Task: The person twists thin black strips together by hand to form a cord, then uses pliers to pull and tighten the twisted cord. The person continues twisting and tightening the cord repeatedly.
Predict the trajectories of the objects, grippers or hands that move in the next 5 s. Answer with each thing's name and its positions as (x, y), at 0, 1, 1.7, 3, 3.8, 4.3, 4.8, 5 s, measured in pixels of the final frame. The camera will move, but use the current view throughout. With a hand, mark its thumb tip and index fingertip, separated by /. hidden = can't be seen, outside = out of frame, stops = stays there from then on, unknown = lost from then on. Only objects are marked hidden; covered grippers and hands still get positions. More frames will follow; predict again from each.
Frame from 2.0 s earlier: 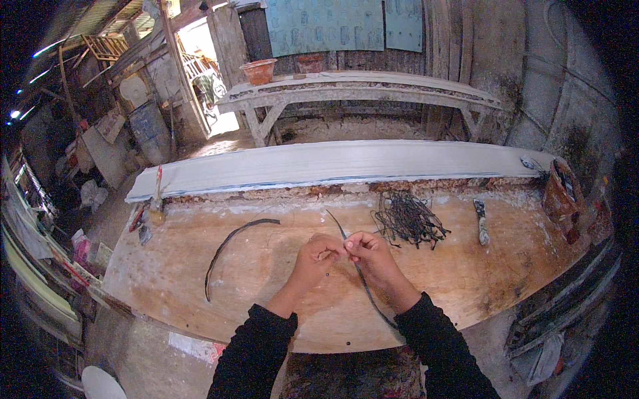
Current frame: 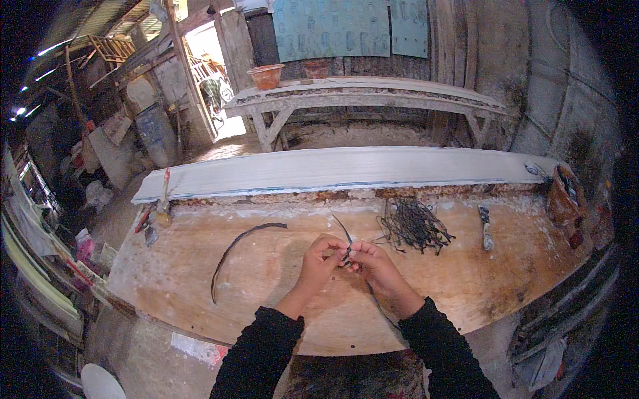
thin black strip, knotted and split: (345, 258) (348, 249) (349, 266) (351, 265) (346, 253) (342, 251) (361, 240) (360, 248)
left hand: (343, 252)/(343, 247) (345, 251)/(343, 247) (341, 255)/(341, 258) (350, 259)/(350, 256) (338, 255)/(343, 249) (336, 251)/(342, 246) (355, 262)/(352, 243) (351, 254)/(351, 248)
right hand: (351, 254)/(349, 253) (352, 250)/(352, 248) (357, 254)/(364, 248) (352, 255)/(354, 251) (349, 257)/(351, 258) (347, 257)/(349, 257) (358, 240)/(359, 239) (370, 232)/(370, 232)

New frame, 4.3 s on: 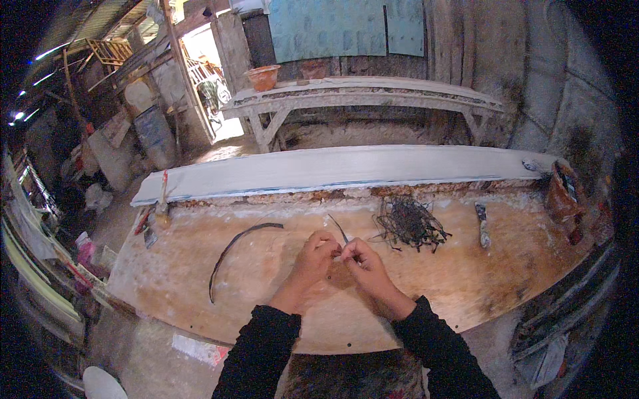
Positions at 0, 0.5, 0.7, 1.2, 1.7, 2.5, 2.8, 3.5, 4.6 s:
thin black strip, knotted and split: (338, 252) (357, 241) (356, 250) (329, 249) (346, 237) (334, 237) (316, 258) (343, 241) (315, 257)
left hand: (332, 253)/(339, 248) (351, 263)/(348, 245) (347, 256)/(347, 249) (319, 239)/(321, 237) (342, 255)/(338, 257) (315, 236)/(311, 233) (308, 234)/(307, 232) (331, 246)/(330, 244) (311, 234)/(307, 235)
right hand: (343, 259)/(344, 259) (353, 242)/(355, 240) (365, 233)/(365, 234) (344, 261)/(338, 256) (354, 249)/(360, 240) (358, 245)/(358, 243) (332, 278)/(324, 276) (342, 261)/(348, 259) (329, 275)/(323, 276)

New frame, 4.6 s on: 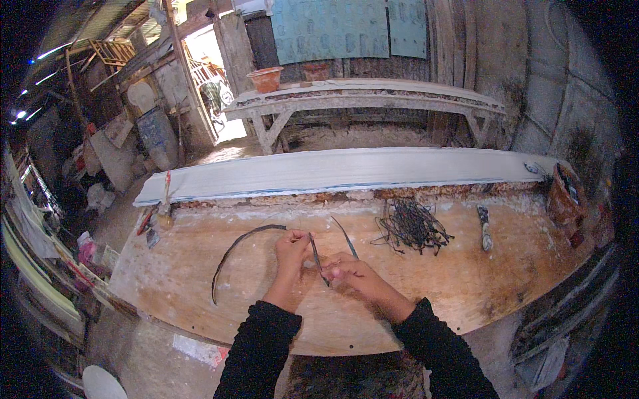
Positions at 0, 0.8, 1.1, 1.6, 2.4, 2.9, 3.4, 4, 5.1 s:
thin black strip, knotted and split: (318, 259) (368, 257) (357, 255) (316, 264) (360, 259) (360, 252) (321, 260) (336, 251) (335, 242)
left hand: (313, 236)/(309, 238) (356, 287)/(353, 285) (350, 273)/(342, 271) (314, 237)/(310, 239) (352, 269)/(346, 266) (353, 270)/(343, 267) (316, 237)/(314, 237) (325, 244)/(324, 243) (317, 238)/(313, 241)
right hand: (331, 277)/(326, 278) (373, 234)/(375, 229) (374, 232)/(373, 233) (325, 291)/(321, 285) (368, 244)/(371, 241) (370, 240)/(371, 233) (330, 278)/(324, 275) (343, 264)/(346, 263) (356, 252)/(361, 249)

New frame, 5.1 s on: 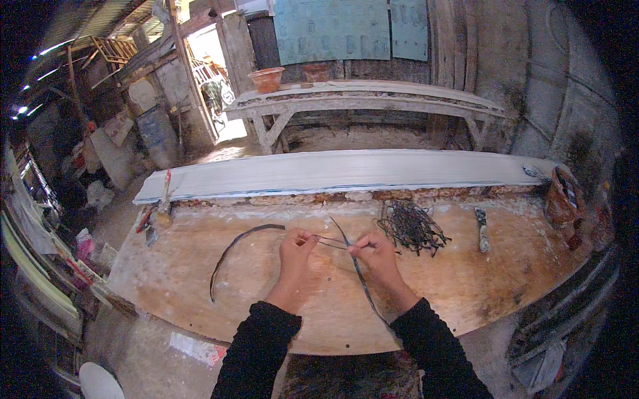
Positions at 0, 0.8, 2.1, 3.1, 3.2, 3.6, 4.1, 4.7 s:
thin black strip, knotted and split: (332, 242) (334, 254) (317, 259) (370, 258) (369, 258) (360, 244) (321, 261) (319, 257)
left hand: (315, 238)/(311, 241) (323, 243)/(320, 243) (315, 238)/(314, 239) (365, 283)/(366, 282) (364, 281)/(365, 283) (345, 261)/(344, 257) (314, 238)/(312, 236) (307, 233)/(308, 230)
right hand: (353, 252)/(358, 249) (340, 272)/(344, 269) (325, 284)/(320, 279) (369, 238)/(365, 233) (368, 237)/(365, 232) (372, 236)/(374, 233) (331, 274)/(331, 279) (330, 269)/(328, 274)

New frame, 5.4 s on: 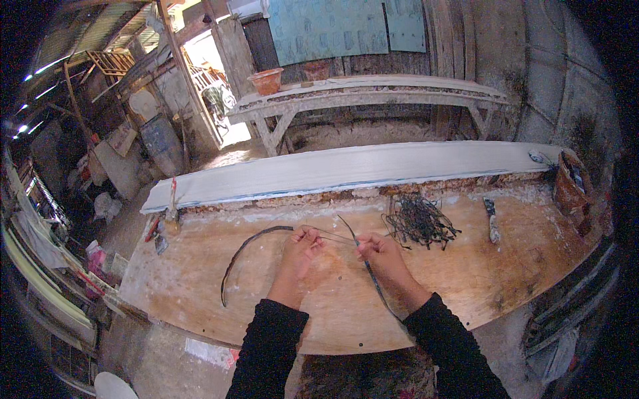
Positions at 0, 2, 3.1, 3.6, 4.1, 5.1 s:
long flat black strip: (375, 282) (370, 279) (361, 257) (348, 234) (339, 217) (347, 207)
left hand: (313, 231)/(313, 233) (345, 262)/(351, 249) (331, 241)/(331, 240) (280, 223)/(279, 223) (289, 228)/(290, 222) (348, 244)/(352, 243)
right hand: (361, 245)/(359, 244) (365, 265)/(366, 259) (363, 255)/(360, 243) (373, 235)/(374, 251) (402, 217)/(394, 212) (359, 251)/(358, 248)

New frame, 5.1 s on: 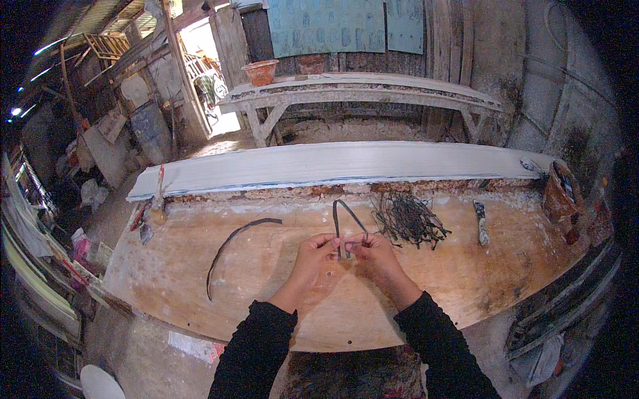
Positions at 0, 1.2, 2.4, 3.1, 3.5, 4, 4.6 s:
long flat black strip: (338, 202) (334, 211) (360, 258) (330, 218) (326, 219) (313, 221) (320, 238)
left hand: (338, 240)/(342, 239) (343, 245)/(345, 243) (339, 279)/(336, 278) (330, 242)/(335, 243) (333, 240)/(337, 241) (333, 237)/(335, 239) (344, 248)/(342, 246)
right hand: (349, 247)/(347, 244) (347, 248)/(350, 252) (370, 228)/(375, 229) (344, 259)/(339, 247) (343, 258)/(342, 250) (350, 242)/(347, 245) (351, 247)/(348, 250)

